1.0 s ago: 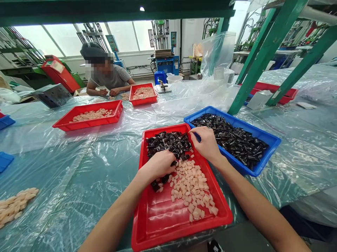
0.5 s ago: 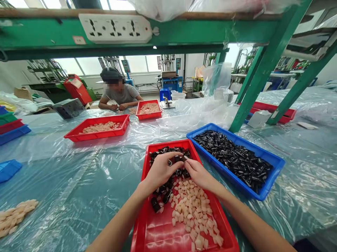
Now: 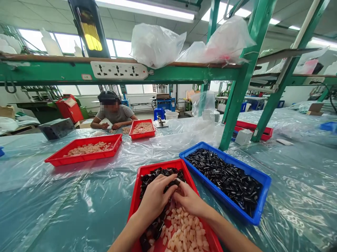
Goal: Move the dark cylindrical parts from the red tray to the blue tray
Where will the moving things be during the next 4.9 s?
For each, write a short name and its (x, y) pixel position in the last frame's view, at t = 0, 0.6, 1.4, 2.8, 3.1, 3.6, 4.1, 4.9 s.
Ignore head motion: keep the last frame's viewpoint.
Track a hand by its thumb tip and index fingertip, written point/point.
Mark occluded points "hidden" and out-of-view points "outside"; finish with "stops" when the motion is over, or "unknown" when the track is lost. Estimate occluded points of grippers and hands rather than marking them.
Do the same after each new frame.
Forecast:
small black cylindrical part: (175, 184) (174, 187) (176, 188) (178, 189) (180, 188) (180, 182) (179, 195) (179, 194)
left hand: (174, 186)/(178, 175) (167, 185)/(175, 183) (170, 186)/(178, 184) (170, 188)/(176, 186) (172, 188)/(176, 185) (170, 183)/(176, 183) (174, 193)/(179, 193) (170, 198)/(172, 202)
right hand: (168, 193)/(166, 188) (179, 189)/(173, 189) (183, 190)/(174, 188) (184, 188)/(174, 186) (186, 187)/(175, 185) (182, 182)/(177, 185) (180, 192)/(174, 196) (181, 193)/(177, 199)

